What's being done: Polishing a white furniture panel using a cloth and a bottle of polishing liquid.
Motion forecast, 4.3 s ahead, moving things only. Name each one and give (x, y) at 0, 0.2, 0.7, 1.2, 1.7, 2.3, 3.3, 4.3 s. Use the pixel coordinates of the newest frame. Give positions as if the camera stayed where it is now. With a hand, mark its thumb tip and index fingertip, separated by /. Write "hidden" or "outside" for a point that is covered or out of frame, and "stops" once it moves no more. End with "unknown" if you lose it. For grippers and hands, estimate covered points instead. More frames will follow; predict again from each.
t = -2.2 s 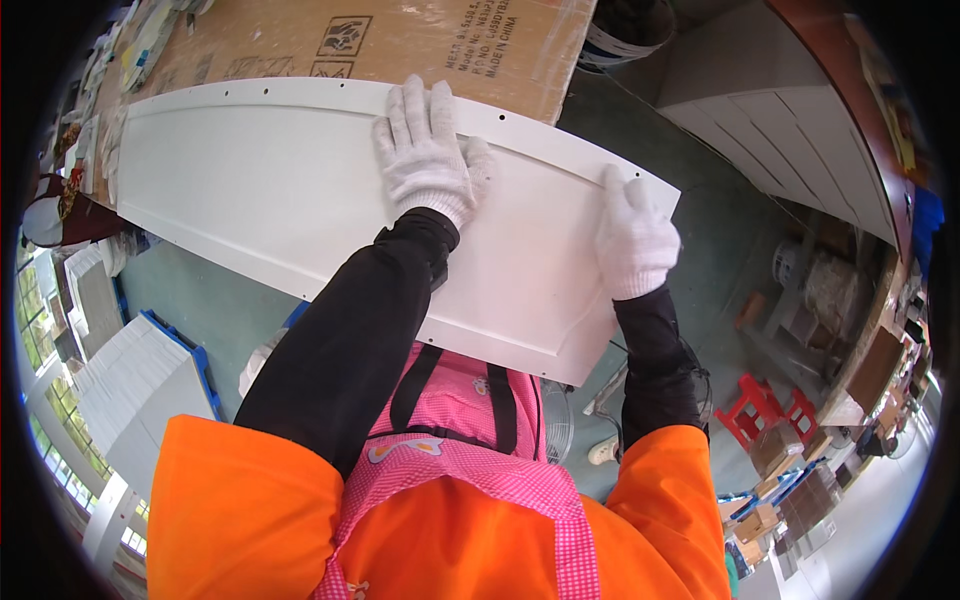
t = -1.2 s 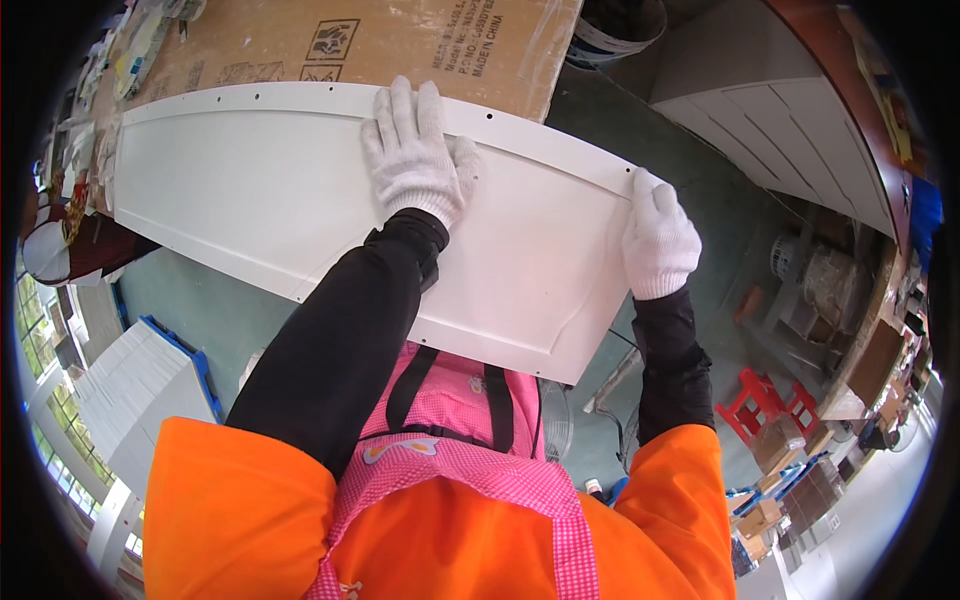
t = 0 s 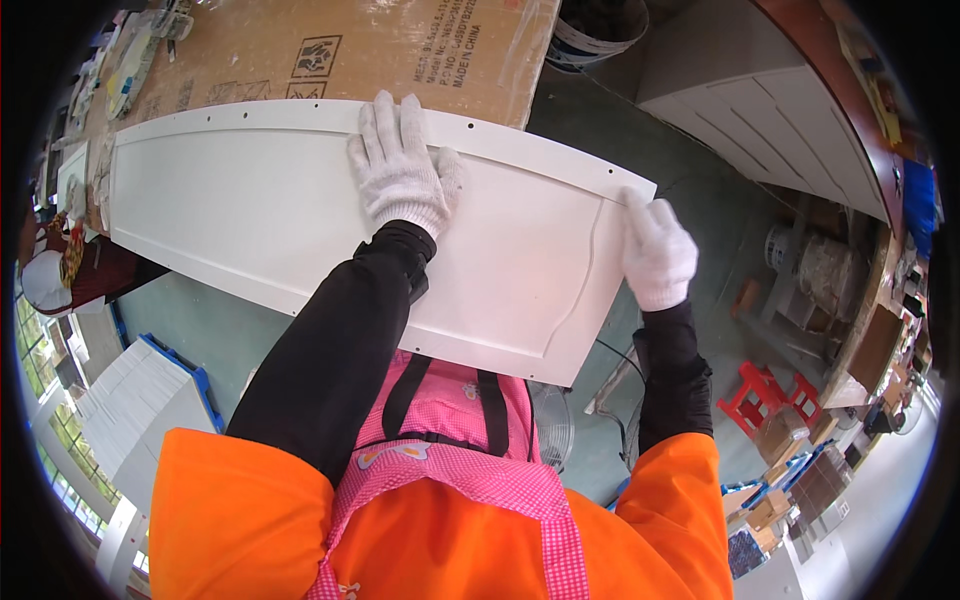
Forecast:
left hand: (441, 152)/(408, 95) (441, 151)/(408, 94) (443, 151)/(411, 95) (461, 163)/(428, 103) (201, 141)/(194, 102) (196, 145)/(186, 108) (197, 143)/(187, 105) (203, 135)/(193, 103)
right hand: (654, 212)/(649, 181) (669, 198)/(672, 178) (650, 178)/(652, 157) (532, 153)/(538, 119) (570, 173)/(595, 149) (592, 201)/(612, 190) (366, 120)/(380, 82) (283, 139)/(288, 102)

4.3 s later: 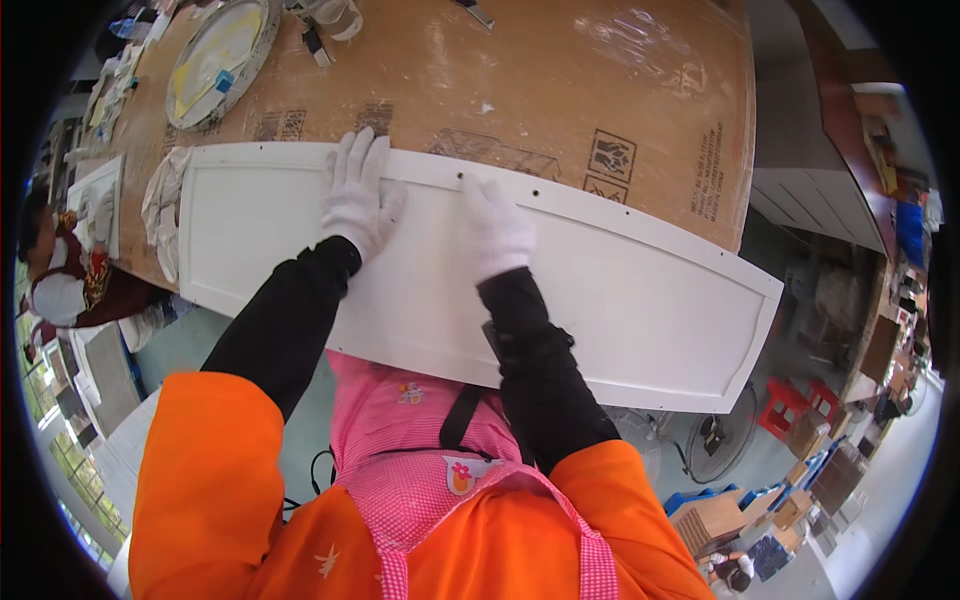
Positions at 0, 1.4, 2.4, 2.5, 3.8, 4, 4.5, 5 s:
small grey scraper blade: hidden (601, 232) (663, 243) (666, 244) hidden hidden hidden hidden
left hand: (392, 184)/(382, 138) (228, 174)/(226, 136) (226, 172)/(224, 136) (229, 172)/(226, 137) (207, 244)/(201, 214) (206, 222)/(208, 200) (211, 154)/(203, 138) (209, 152)/(201, 136)
right hand: (510, 214)/(517, 174) (596, 249)/(608, 229) (639, 235)/(653, 228) (643, 233)/(658, 226) (376, 147)/(407, 130) (306, 162)/(318, 153) (298, 174)/(309, 149) (300, 175)/(294, 145)

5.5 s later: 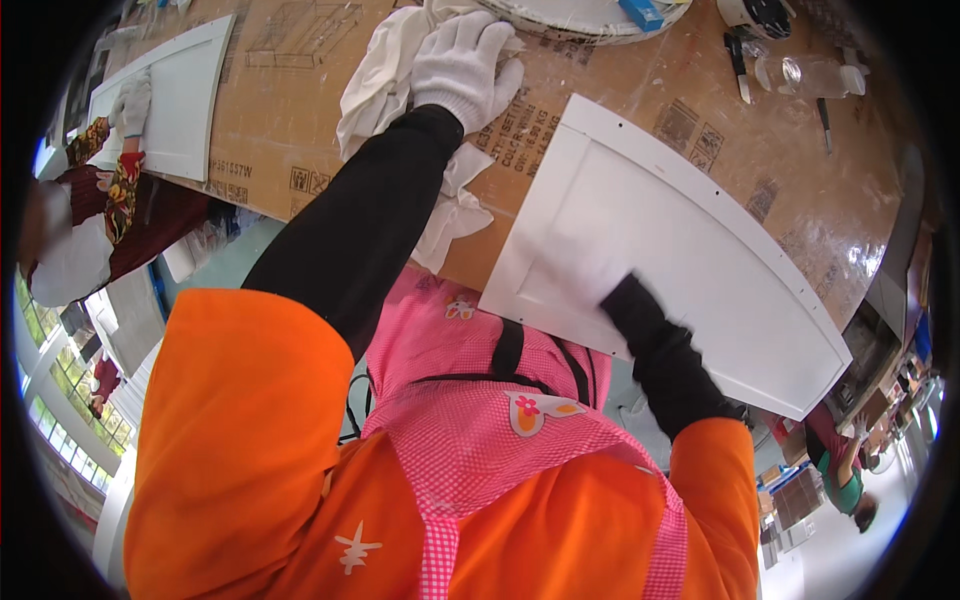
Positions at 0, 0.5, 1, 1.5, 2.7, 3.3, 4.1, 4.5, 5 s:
crumpled white cloth: (382, 105) (378, 113) (376, 114) (410, 157) (409, 140) (413, 158) (419, 164) stops
left hand: (515, 61)/(513, 33) (516, 62)/(508, 32) (516, 61)/(507, 36) (508, 53)/(506, 23) (500, 49)/(493, 18) (506, 50)/(501, 21) (502, 57)/(506, 41) stops
right hand: (550, 247)/(537, 228) (512, 274)/(503, 257) (504, 302)/(497, 295) (612, 337)/(617, 317) (633, 345)/(643, 331) (579, 330)/(590, 312) (531, 326)/(540, 305) (522, 325)/(529, 305) (536, 331)/(537, 313)

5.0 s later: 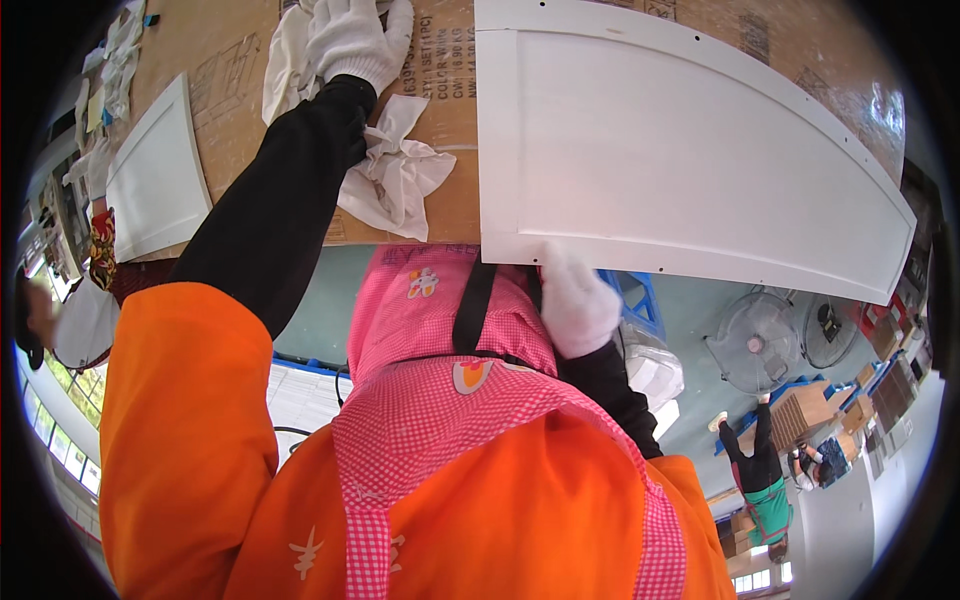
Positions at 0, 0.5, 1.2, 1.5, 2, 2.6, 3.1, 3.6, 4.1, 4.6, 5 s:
small grey scraper blade: hidden hidden (798, 260) (817, 266) (866, 297) (858, 285) (844, 281) (828, 275) hidden hidden hidden
crumpled white cloth: (372, 142) (368, 132) (352, 150) (338, 150) (313, 171) (291, 198) (284, 188) (304, 155) (306, 158) (283, 174) (351, 142)
left hand: (399, 3)/outside (398, 2)/outside (364, 10)/outside (345, 18)/outside (305, 31)/(299, 10) (275, 40)/(264, 23) (277, 37)/(263, 19) (300, 22)/(291, 3) (309, 16)/outside (280, 33)/(269, 16) (339, 13)/outside
right hand: (566, 272)/(559, 251) (591, 263)/(587, 239) (788, 270)/(797, 259) (813, 270)/(817, 264) (863, 294)/(866, 292) (852, 290)/(854, 285) (837, 287)/(845, 276) (822, 282)/(825, 274) (756, 272)/(765, 261) (865, 293)/(868, 293) (809, 277)/(821, 260)

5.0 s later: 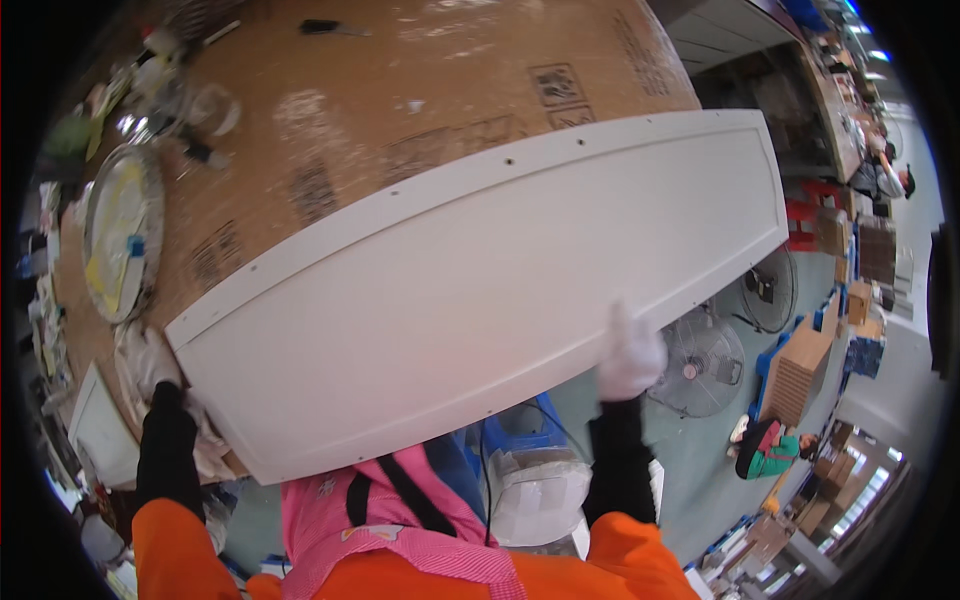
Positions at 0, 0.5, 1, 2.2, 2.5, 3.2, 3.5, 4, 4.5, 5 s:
small grey scraper blade: hidden (592, 145) (250, 286) (257, 302) (257, 300) (255, 299) (257, 295) (251, 306) (259, 301) (250, 306)
crumpled white cloth: (192, 412) (148, 393) stops
left hand: (146, 329)/(133, 319) (162, 315)/(144, 317) stops
right hand: (621, 326)/(623, 299) (567, 166)/(580, 141) (265, 291)/(255, 266) (263, 315)/(255, 292) (261, 311)/(254, 289) (259, 311)/(254, 288) (261, 311)/(252, 287) (261, 317)/(248, 298) (262, 313)/(254, 293) (261, 317)/(249, 300)

